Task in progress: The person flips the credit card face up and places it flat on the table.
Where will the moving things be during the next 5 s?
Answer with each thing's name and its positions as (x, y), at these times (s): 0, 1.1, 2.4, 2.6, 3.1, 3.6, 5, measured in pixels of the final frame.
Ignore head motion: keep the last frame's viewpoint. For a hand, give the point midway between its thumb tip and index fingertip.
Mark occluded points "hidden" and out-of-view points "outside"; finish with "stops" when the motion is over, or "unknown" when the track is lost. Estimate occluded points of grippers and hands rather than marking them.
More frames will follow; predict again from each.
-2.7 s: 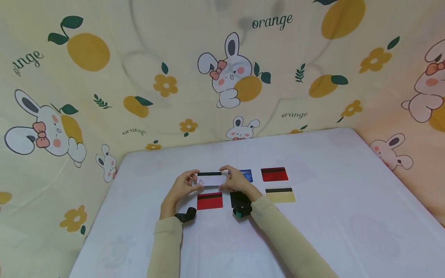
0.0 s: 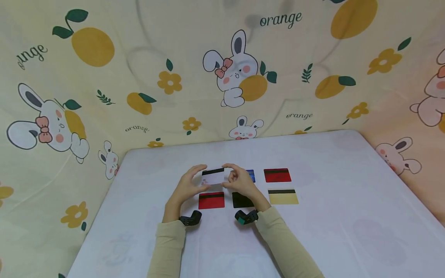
right hand: (226, 175) (223, 179) stops

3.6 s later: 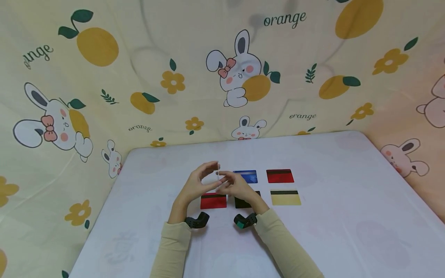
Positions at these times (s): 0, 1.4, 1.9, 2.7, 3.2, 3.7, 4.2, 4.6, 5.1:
left hand: (223, 173) (217, 169) (215, 169) (211, 170) (211, 172) (210, 172) (209, 173) stops
right hand: (221, 182) (223, 181) (225, 179) stops

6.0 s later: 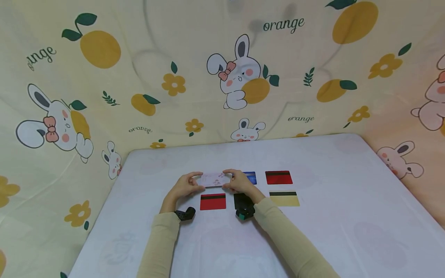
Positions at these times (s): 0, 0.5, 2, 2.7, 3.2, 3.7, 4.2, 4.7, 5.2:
left hand: (208, 181) (208, 182) (208, 181) (207, 187) (206, 194) (207, 201) stops
right hand: (226, 180) (227, 180) (227, 180) (226, 185) (225, 193) (226, 197) (227, 200) stops

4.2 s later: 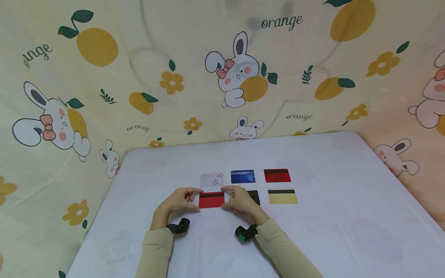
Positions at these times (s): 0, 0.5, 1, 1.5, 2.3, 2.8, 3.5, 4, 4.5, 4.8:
bright red credit card: (211, 200) (211, 199) (212, 200) (212, 199) (211, 198) (210, 196) (210, 192) stops
left hand: (206, 201) (205, 200) (205, 200) (206, 201) (206, 199) (205, 196) (205, 195) (206, 194) (209, 191) (214, 191)

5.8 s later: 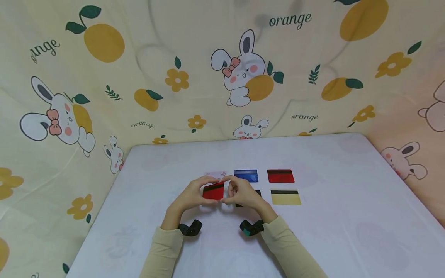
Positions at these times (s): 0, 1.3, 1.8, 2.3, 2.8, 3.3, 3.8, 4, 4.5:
left hand: (223, 192) (220, 187) (221, 185) (221, 184) (222, 184) (222, 184) (221, 183) (220, 183) (216, 182)

